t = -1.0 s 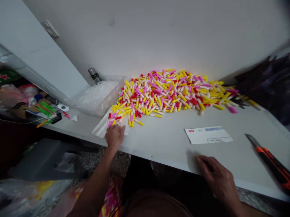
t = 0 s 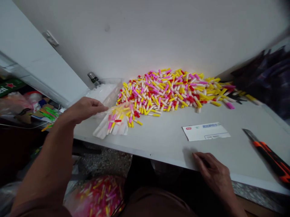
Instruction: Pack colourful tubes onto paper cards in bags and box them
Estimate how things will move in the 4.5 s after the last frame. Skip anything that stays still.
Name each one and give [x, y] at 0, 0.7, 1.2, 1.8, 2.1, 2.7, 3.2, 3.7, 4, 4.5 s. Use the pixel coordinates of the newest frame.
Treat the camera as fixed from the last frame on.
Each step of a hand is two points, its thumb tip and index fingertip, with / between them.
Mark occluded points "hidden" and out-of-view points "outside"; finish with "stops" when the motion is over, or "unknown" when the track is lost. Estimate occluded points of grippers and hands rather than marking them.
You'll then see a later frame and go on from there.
white printed paper card: [206, 131] [206, 131] [206, 131] [206, 131] [206, 131] [206, 131] [206, 131] [206, 130] [229, 138] [227, 163]
clear plastic bag: [118, 112] [157, 142] [168, 142] [165, 144] [166, 143] [167, 146] [166, 143] stops
left hand: [108, 108]/[99, 110] [147, 143]/[145, 145] [171, 142]/[169, 144] [159, 141]/[160, 140] [165, 142]/[166, 139] [178, 148]/[180, 144] [181, 147]/[182, 149] stops
right hand: [196, 157]/[194, 155] [175, 154]/[173, 149] [181, 156]/[180, 145] [183, 160]/[182, 151] [176, 159]/[174, 153] [185, 162]/[181, 157] [210, 143]/[214, 134] [217, 136]/[224, 126] [250, 146]/[258, 142] [252, 174]/[257, 169]

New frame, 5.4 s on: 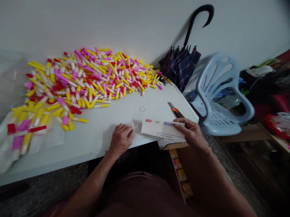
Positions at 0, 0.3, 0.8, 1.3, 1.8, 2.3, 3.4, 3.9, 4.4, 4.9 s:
white printed paper card: [163, 128] [162, 131] [158, 130] [154, 126] [143, 127] [130, 129] [127, 129] stops
clear plastic bag: [122, 133] [122, 134] [122, 134] [120, 132] [119, 132] [116, 134] [112, 135] [112, 136] [110, 136] [110, 136]
yellow-capped tube: hidden hidden hidden hidden hidden hidden [149, 103] [145, 125] [132, 128] [131, 130]
left hand: [133, 130]/[134, 132] [134, 130]/[135, 132] [134, 130]/[134, 133] [133, 128]/[133, 130] [132, 128]/[132, 130] [131, 131]/[131, 130] [128, 128]/[129, 131] stops
right hand: [174, 124]/[174, 122] [173, 125]/[173, 123] [167, 123]/[166, 122] [162, 117]/[163, 116] [148, 119]/[148, 117] [136, 121]/[136, 117] [150, 104]/[150, 106] [146, 128]/[149, 130] [139, 130]/[135, 128] [138, 132]/[134, 133]

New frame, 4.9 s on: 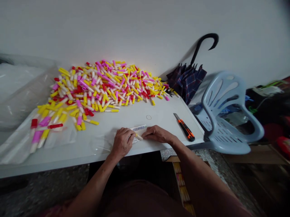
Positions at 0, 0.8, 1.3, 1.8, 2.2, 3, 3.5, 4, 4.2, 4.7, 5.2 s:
yellow-capped tube: [138, 136] [135, 140] [133, 140] [132, 139] [131, 139] [131, 139] hidden hidden hidden [124, 140] [126, 137]
yellow-capped tube: [152, 101] [152, 101] [152, 101] [152, 101] [158, 107] [154, 135] [146, 132] [141, 138] [136, 136] [134, 137] [129, 136]
left hand: [134, 133]/[135, 136] [134, 135]/[135, 137] [132, 135]/[133, 138] [133, 135]/[133, 137] [134, 140]/[133, 135] [133, 139]/[133, 138] [133, 137]/[134, 139] [133, 136]/[134, 138] [133, 136]/[134, 138] [119, 140]/[118, 137] [122, 142]/[123, 137]
right hand: [144, 138]/[141, 140] [137, 145]/[133, 139] [132, 144]/[127, 140] [155, 106]/[156, 107] [158, 109]/[159, 110] [151, 127]/[150, 124] [141, 133]/[141, 130] [143, 140]/[138, 137] [137, 137]/[138, 137] [142, 142]/[139, 135] [138, 140]/[133, 131]

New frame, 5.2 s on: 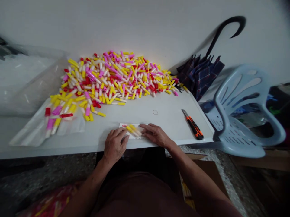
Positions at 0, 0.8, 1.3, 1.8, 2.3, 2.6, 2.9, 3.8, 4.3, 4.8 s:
yellow-capped tube: [131, 131] [130, 131] [130, 130] [130, 130] [129, 130] [129, 130] [128, 130] [125, 128] stops
yellow-capped tube: [135, 130] [134, 130] [133, 129] [132, 129] [132, 129] [132, 129] [131, 129] [128, 127] stops
left hand: [127, 135]/[129, 131] [127, 139]/[128, 133] [128, 138]/[128, 130] [129, 138]/[128, 132] [129, 139]/[128, 130] [134, 138]/[126, 128] [130, 138]/[125, 127] [126, 137]/[122, 124] [125, 136]/[121, 124] [126, 134]/[124, 123]
right hand: [144, 134]/[139, 125] [145, 135]/[138, 126] [146, 141]/[141, 127] [145, 139]/[140, 128] [145, 141]/[138, 131] [145, 139]/[141, 125] [144, 141]/[137, 130] [140, 142]/[131, 132] stops

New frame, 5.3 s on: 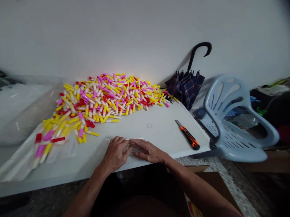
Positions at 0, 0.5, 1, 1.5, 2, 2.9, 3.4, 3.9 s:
white printed paper card: [128, 146] [128, 146] [127, 146] [128, 146] [128, 146] [126, 146] [124, 145] [122, 142]
yellow-capped tube: hidden hidden [145, 109] [142, 141] [134, 145] [128, 148] hidden hidden
left hand: [130, 147]/[130, 146] [128, 145]/[129, 148] [128, 145]/[129, 148] [128, 145]/[128, 148] [128, 145]/[129, 147] [128, 144]/[128, 147] [127, 144]/[128, 147] [124, 141]/[124, 144]
right hand: [136, 155]/[129, 140] [140, 112]/[140, 110] [142, 110]/[145, 103] [148, 143]/[148, 141] [141, 147]/[138, 145] [137, 149]/[136, 144] [137, 155]/[136, 149] [145, 116]/[145, 117]

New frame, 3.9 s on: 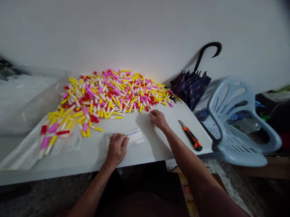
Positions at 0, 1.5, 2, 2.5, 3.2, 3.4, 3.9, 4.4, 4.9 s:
red-capped tube: [148, 110] [148, 133] [134, 139] [134, 143] hidden hidden hidden hidden hidden
red-capped tube: hidden hidden [161, 110] [161, 110] [161, 110] [161, 110] [161, 110] [140, 138] [129, 140]
right hand: [149, 114]/[149, 115] [150, 136]/[152, 141] [139, 143]/[138, 141] [140, 146]/[136, 141] [135, 147]/[132, 138] [138, 140]/[135, 133] [162, 111]/[161, 112] [145, 139]/[148, 141] [137, 145]/[137, 142]

